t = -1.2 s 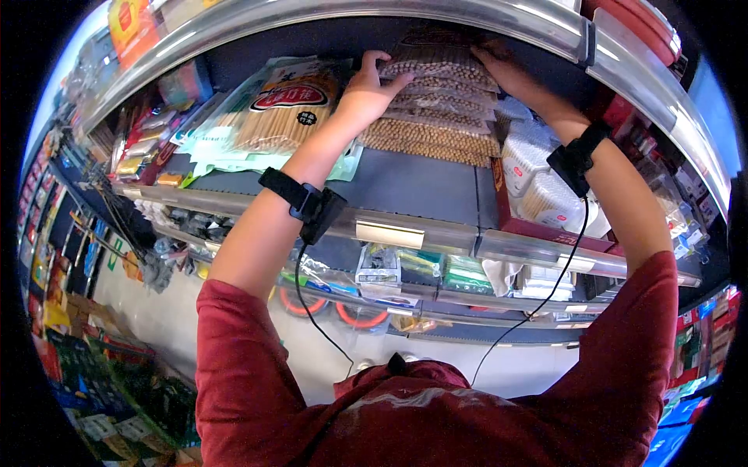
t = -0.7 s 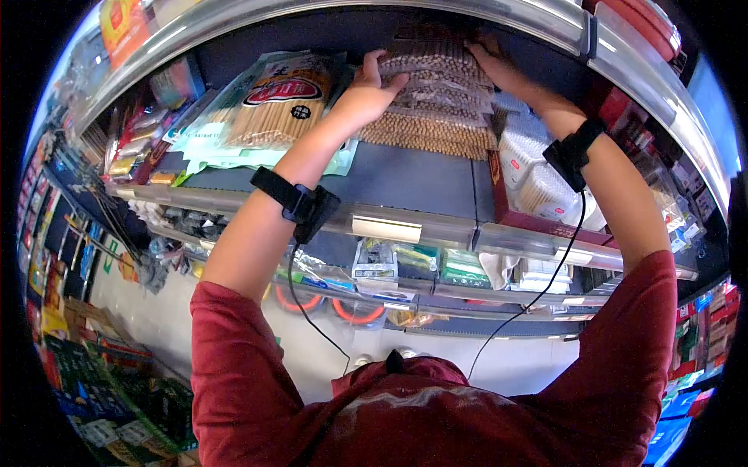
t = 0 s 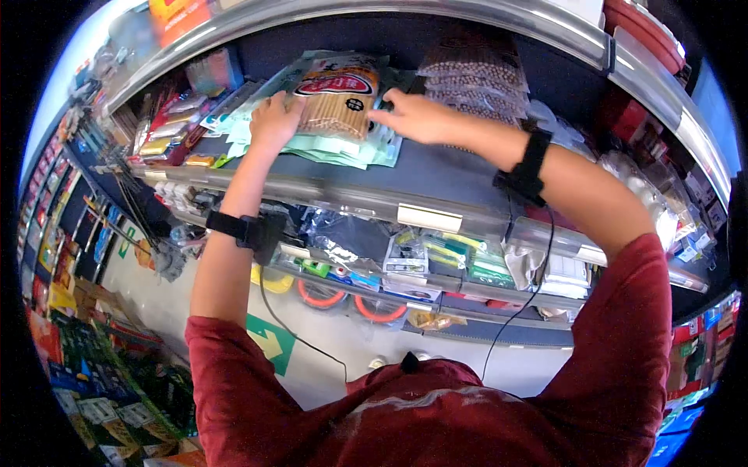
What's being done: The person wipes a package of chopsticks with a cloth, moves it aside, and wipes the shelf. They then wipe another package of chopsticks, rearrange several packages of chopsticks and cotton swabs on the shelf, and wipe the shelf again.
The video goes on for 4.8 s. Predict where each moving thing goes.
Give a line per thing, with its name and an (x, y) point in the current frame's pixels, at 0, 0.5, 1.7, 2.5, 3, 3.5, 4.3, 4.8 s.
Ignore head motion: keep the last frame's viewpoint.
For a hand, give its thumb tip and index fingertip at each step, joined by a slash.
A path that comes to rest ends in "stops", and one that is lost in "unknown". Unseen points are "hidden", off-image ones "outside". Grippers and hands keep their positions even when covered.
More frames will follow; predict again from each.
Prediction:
chopstick package with red label: (337, 99) (331, 95) (480, 50) (481, 49) (481, 55) (481, 55) (481, 55) hidden
left hand: (302, 98)/(282, 90) (293, 103)/(298, 94) (448, 23)/(446, 15) (443, 31)/(440, 31) (420, 93)/(402, 61) (373, 158)/(379, 131) (364, 164)/(383, 138) (364, 162)/(382, 137)
right hand: (369, 113)/(394, 98) (334, 101)/(358, 100) (507, 38)/(519, 22) (519, 46)/(520, 31) (603, 131)/(606, 113) (641, 188)/(646, 175) (615, 195)/(617, 175) (507, 289)/(506, 274)

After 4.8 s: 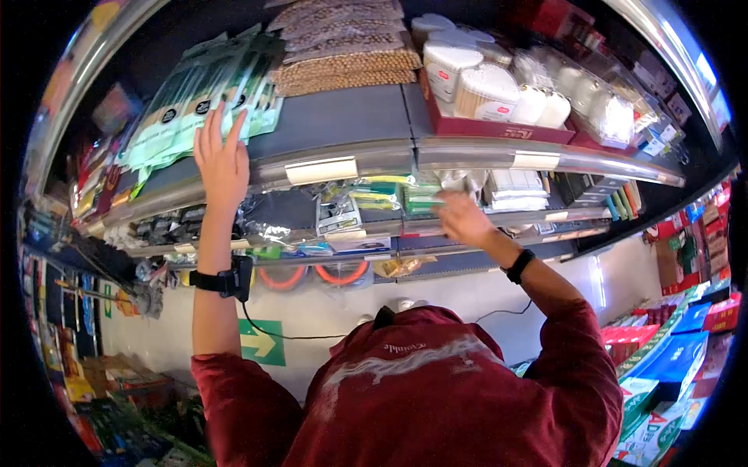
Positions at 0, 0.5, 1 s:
light gray cleaning cloth: (462, 182) (457, 189) (469, 197)
left hand: (237, 140)/(244, 108) (232, 167)/(223, 136) (384, 248)/(371, 214)
right hand: (446, 220)/(439, 204) (462, 169)/(465, 159) (489, 198)/(482, 194)

